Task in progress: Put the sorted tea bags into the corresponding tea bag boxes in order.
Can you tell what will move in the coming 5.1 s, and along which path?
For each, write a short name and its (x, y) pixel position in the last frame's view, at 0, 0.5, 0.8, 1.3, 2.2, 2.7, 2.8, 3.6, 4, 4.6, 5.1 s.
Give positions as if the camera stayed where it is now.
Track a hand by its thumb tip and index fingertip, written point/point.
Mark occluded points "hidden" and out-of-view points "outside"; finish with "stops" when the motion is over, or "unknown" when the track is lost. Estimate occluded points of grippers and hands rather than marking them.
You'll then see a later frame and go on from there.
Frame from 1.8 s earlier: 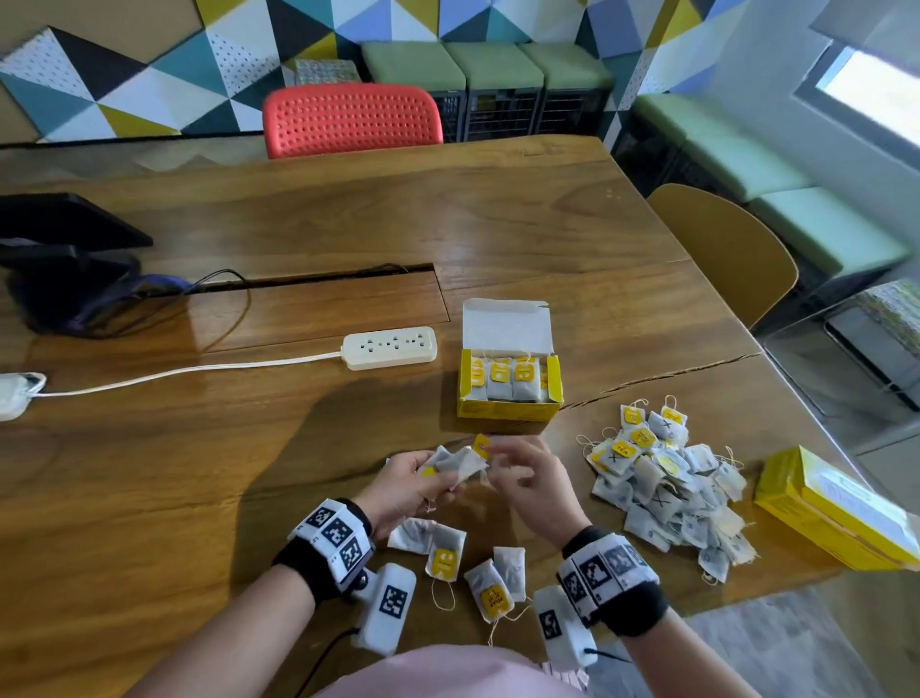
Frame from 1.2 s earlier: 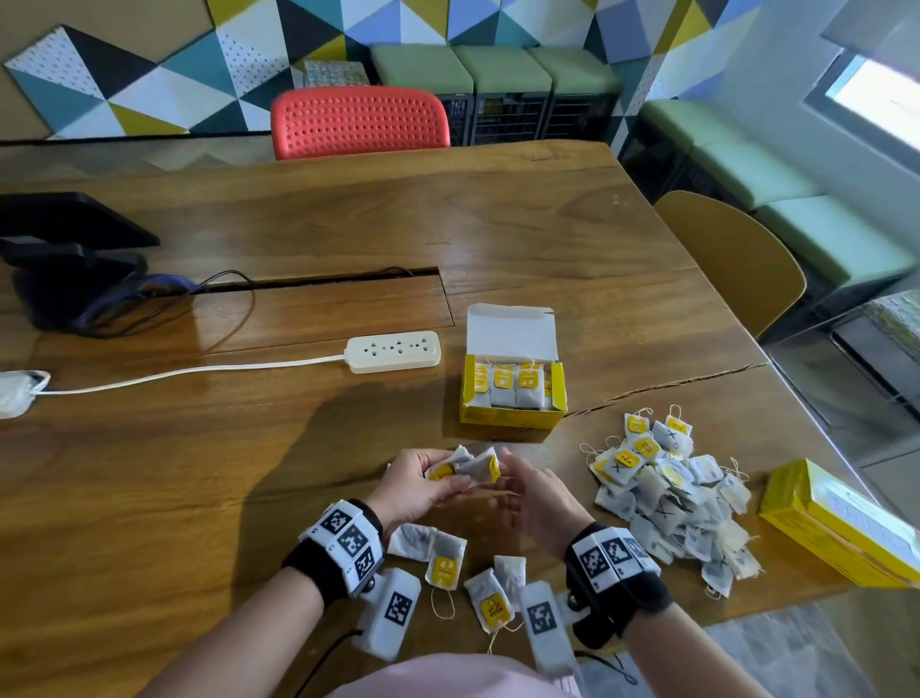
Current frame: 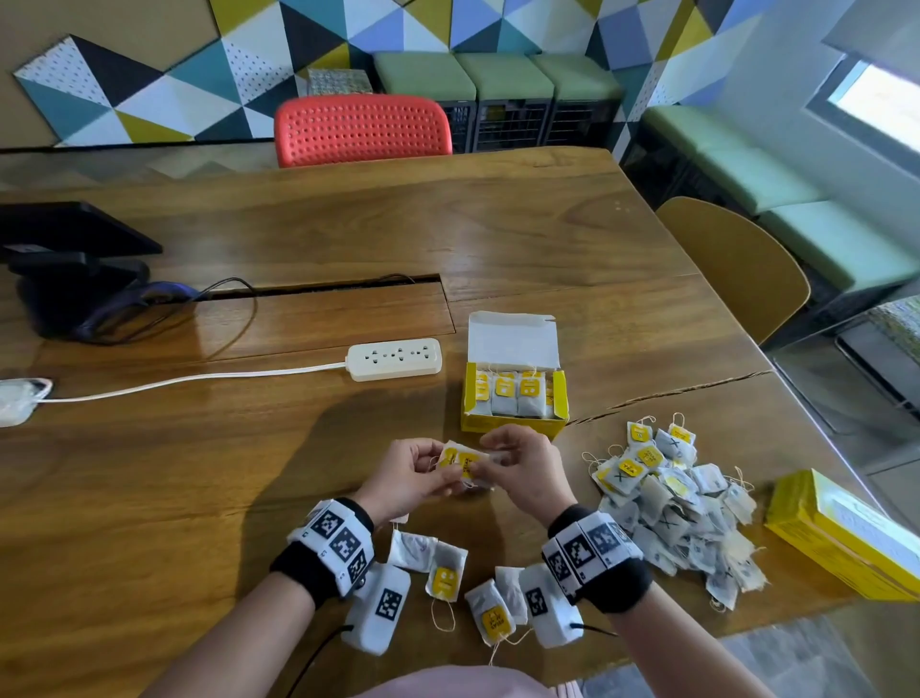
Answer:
small bunch of yellow-tagged tea bags: (464, 463) (482, 431) (506, 388) (501, 392) hidden hidden hidden hidden hidden hidden hidden
white tea bag with yellow tag: hidden (400, 502) (400, 502) (400, 502) (406, 501) (408, 483) (408, 470) (406, 459) (410, 454) (417, 443) (450, 427)
white tea bag with yellow tag: (413, 551) (413, 551) (413, 551) (413, 551) (411, 553) (429, 519) (440, 501) (430, 474) (422, 492) (430, 471) (454, 451)
left hand: (461, 471)/(463, 458) (469, 431)/(456, 412) (474, 428)/(467, 407) (413, 447)/(412, 426) (398, 524)/(407, 502) (404, 496)/(400, 501) (400, 481)/(396, 486) (412, 463)/(420, 468) (412, 454)/(427, 460) (415, 449)/(433, 462) (448, 436)/(453, 427)
right hand: (470, 463)/(480, 443) (484, 433)/(493, 424) (515, 379)/(523, 378) (496, 389)/(500, 377) (414, 552)/(417, 532) (437, 526)/(451, 521) (444, 510)/(457, 498) (441, 471)/(436, 466) (428, 480)/(426, 482) (434, 465)/(446, 461) (452, 447)/(465, 438)

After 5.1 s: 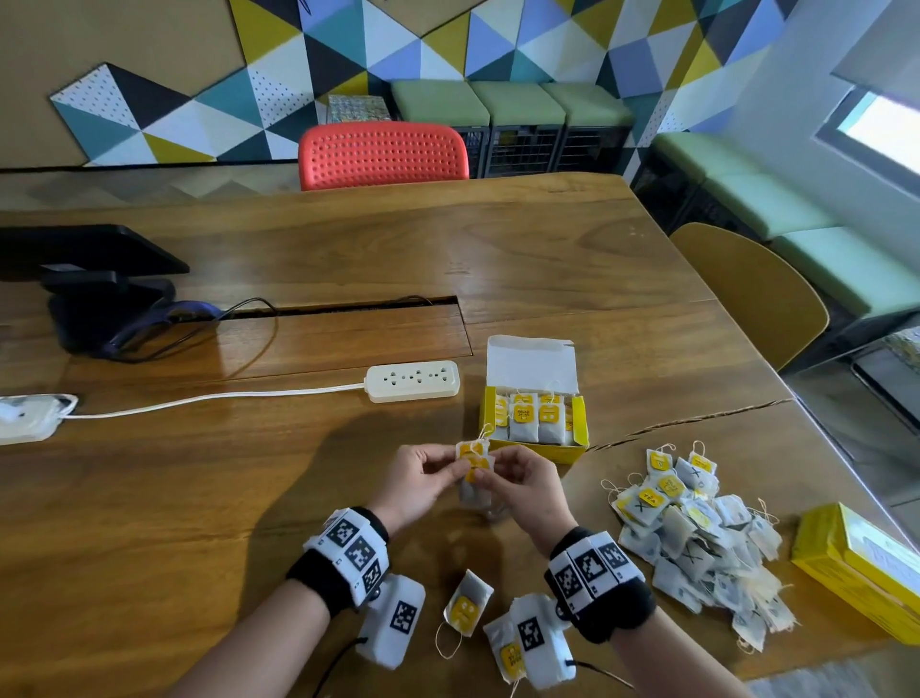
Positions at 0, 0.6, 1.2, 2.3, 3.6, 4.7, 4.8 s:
white tea bag with yellow tag: (471, 453) (518, 392) hidden hidden hidden hidden hidden
white tea bag with yellow tag: (477, 479) (519, 416) hidden hidden hidden hidden hidden
white tea bag with yellow tag: (467, 603) (467, 603) (467, 603) (471, 602) (476, 524) (471, 465) (472, 457)
white tea bag with yellow tag: (506, 648) (506, 648) (506, 648) (506, 648) (506, 648) (511, 614) (510, 616)
white tea bag with yellow tag: (530, 619) (530, 619) (530, 619) (535, 617) (537, 516) (499, 491) (503, 482)
left hand: (468, 462)/(473, 453) (495, 418)/(478, 401) (482, 412)/(476, 403) (476, 614)/(505, 578) (485, 507)/(485, 508) (481, 466)/(482, 454) (478, 457)/(484, 444)
right hand: (473, 473)/(485, 464) (520, 401)/(533, 404) (496, 412)/(497, 406) (529, 622)/(517, 597) (526, 520)/(542, 493) (507, 621)/(520, 581) (506, 618)/(518, 581)

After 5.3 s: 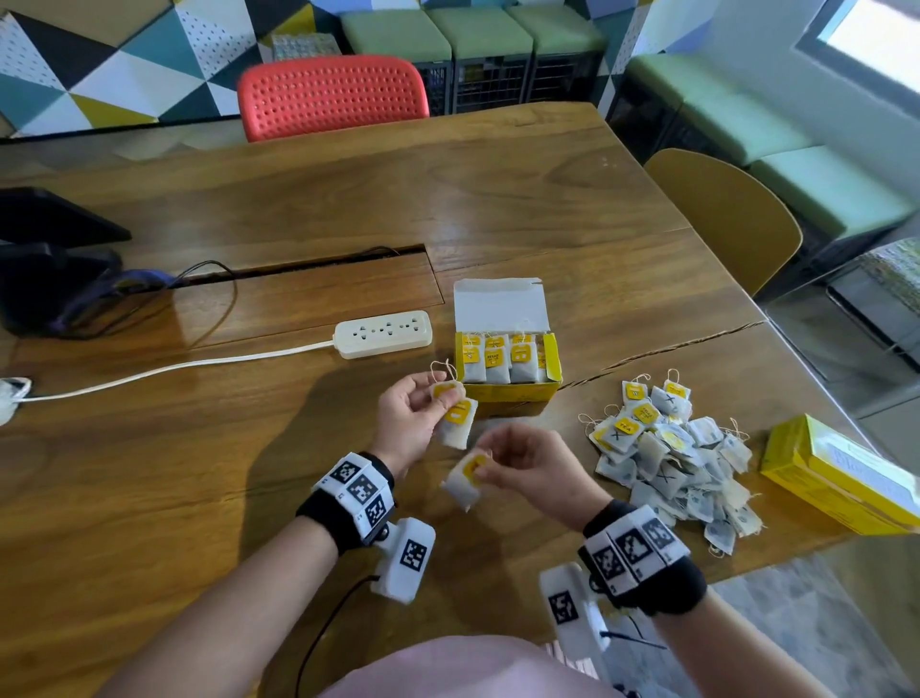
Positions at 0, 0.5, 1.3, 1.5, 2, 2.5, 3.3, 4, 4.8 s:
yellow Green Tea box: (507, 368) (507, 368) (507, 368) (507, 368) (507, 368) (504, 368) (472, 375) stops
white tea bag with yellow tag: (446, 394) (460, 405) (464, 397) (469, 396) (460, 395) (465, 395) hidden hidden hidden
white tea bag with yellow tag: (467, 478) (476, 434) (476, 432) (480, 425) (468, 421) (465, 420) hidden hidden hidden
left hand: (456, 393)/(447, 379) (461, 399)/(464, 391) (459, 395)/(467, 389) (463, 392)/(471, 386) (463, 406)/(464, 397) (465, 405)/(467, 394) (525, 361)/(513, 354) (509, 384)/(518, 351) (416, 339)/(409, 308)
right hand: (475, 475)/(478, 455) (471, 418)/(482, 416) (475, 414)/(488, 405) (475, 404)/(488, 399) (524, 361)/(527, 360) (538, 354)/(559, 340) (531, 379)/(531, 385) (529, 375)/(528, 384) (531, 363)/(527, 342)

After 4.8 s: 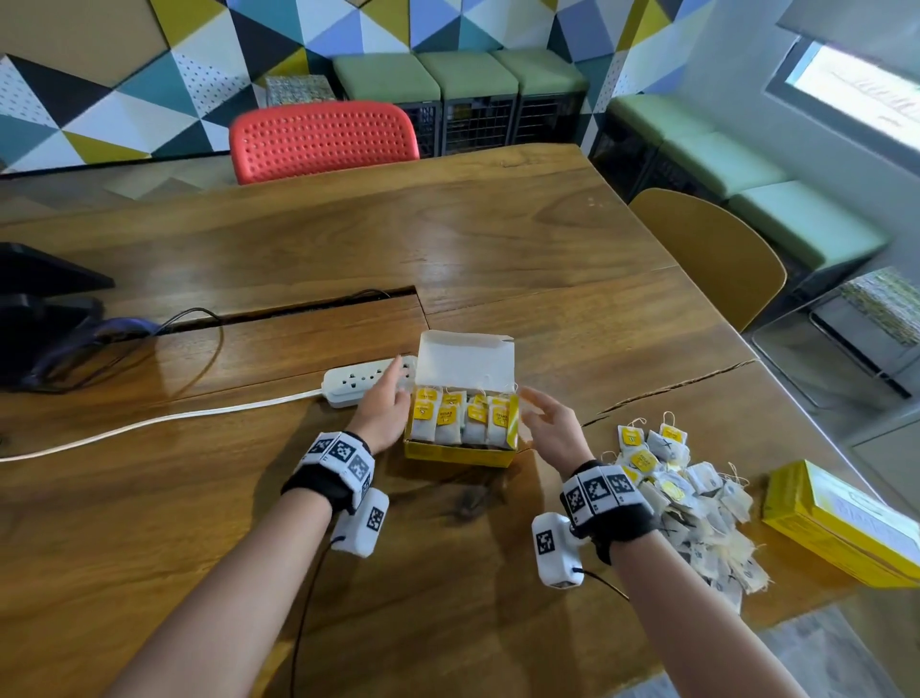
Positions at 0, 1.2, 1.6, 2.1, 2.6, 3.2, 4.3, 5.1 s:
left hand: (407, 389)/(399, 356) (397, 413)/(429, 398) (429, 446)/(427, 401) (427, 376)/(414, 376) (426, 368)/(412, 369) (425, 431)/(427, 409) (432, 461)/(434, 435) (443, 463)/(458, 442)
right hand: (525, 412)/(520, 389) (537, 398)/(531, 384) (503, 415)/(514, 387) (504, 394)/(508, 383) (486, 395)/(487, 391) (494, 426)/(496, 398) (494, 447)/(491, 438) (489, 462)/(493, 455)

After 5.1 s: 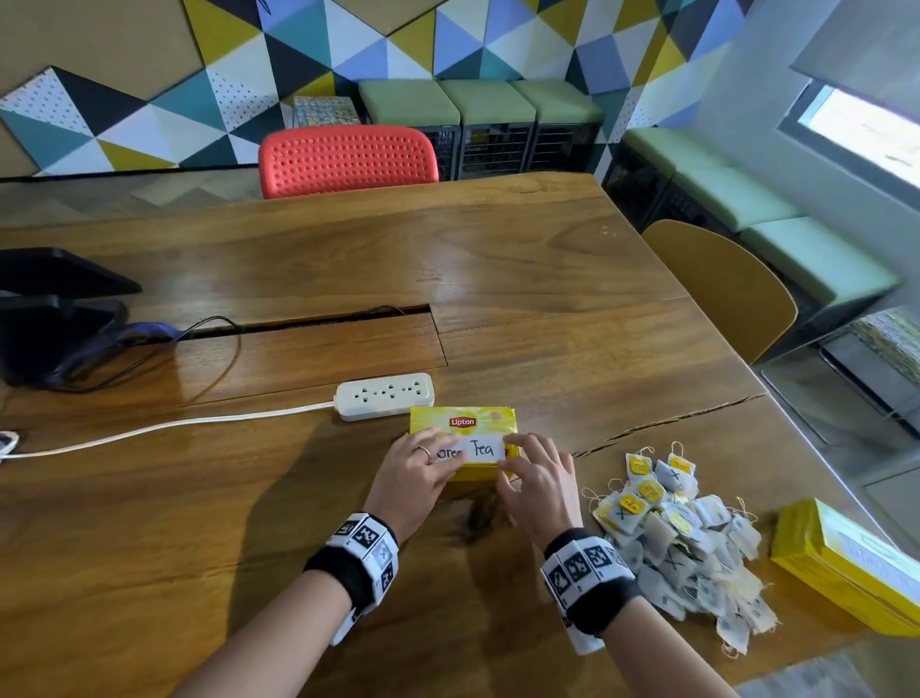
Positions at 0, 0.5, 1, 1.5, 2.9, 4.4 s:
yellow Green Tea box: (464, 443) (461, 442) (463, 442) (461, 446) (532, 397) (532, 397)
yellow Black Tea box: (851, 566) (851, 566) (851, 566) (851, 566) (855, 567) (619, 559)
left hand: (450, 482)/(467, 461) (454, 438)/(425, 391) (448, 437)/(410, 399) (434, 436)/(414, 409) (433, 547)/(447, 535) (567, 555)/(525, 510)
right hand: (497, 483)/(500, 476) (474, 444)/(491, 408) (469, 440)/(510, 401) (466, 446)/(479, 405) (840, 611)/(848, 518) (618, 493)/(600, 468)

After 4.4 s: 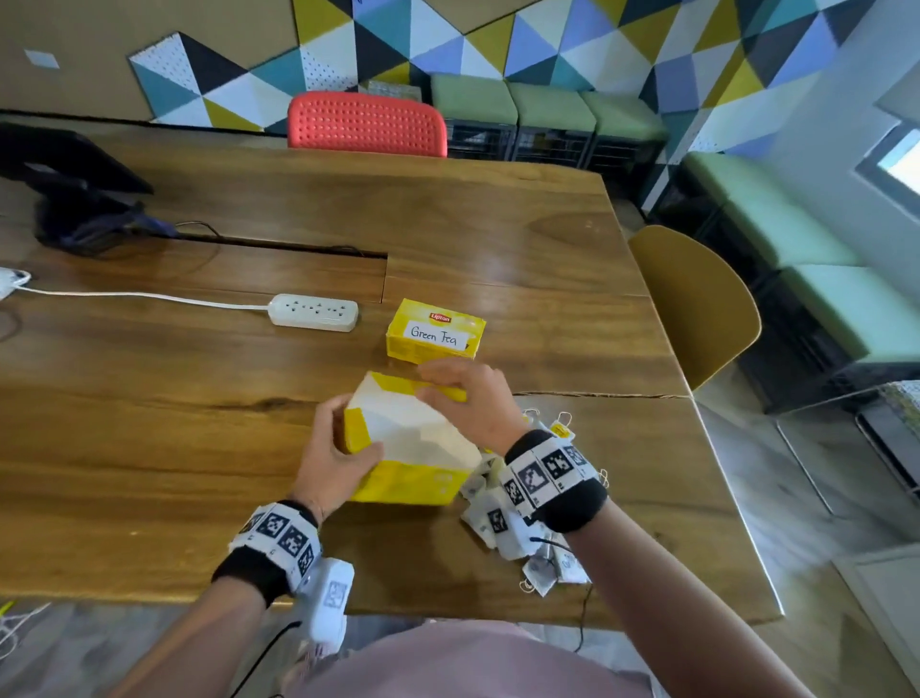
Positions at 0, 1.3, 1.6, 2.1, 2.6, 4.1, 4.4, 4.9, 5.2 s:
yellow Black Tea box: (410, 448) (379, 440) stops
X-marked tea bag with yellow tag: hidden (541, 447) (549, 447) (549, 464) (548, 462) (448, 411) (444, 422) (477, 440) (475, 432)
X-marked tea bag with yellow tag: hidden hidden hidden hidden hidden (480, 460) (507, 431) stops
left hand: (383, 446)/(358, 399) (525, 453)/(517, 430) (503, 440)/(501, 433) (517, 438)/(511, 435) (514, 412)/(524, 431) (453, 411)/(472, 403) (451, 409)/(470, 416) (503, 425)/(507, 432) (505, 437)/(506, 429)
right hand: (419, 389)/(418, 371) (536, 458)/(539, 469) (550, 450)/(548, 461) (561, 444)/(556, 445) (549, 445)/(545, 434) (472, 468)/(473, 457) (493, 436)/(492, 432) (514, 443)/(506, 435) (512, 427)/(508, 428)

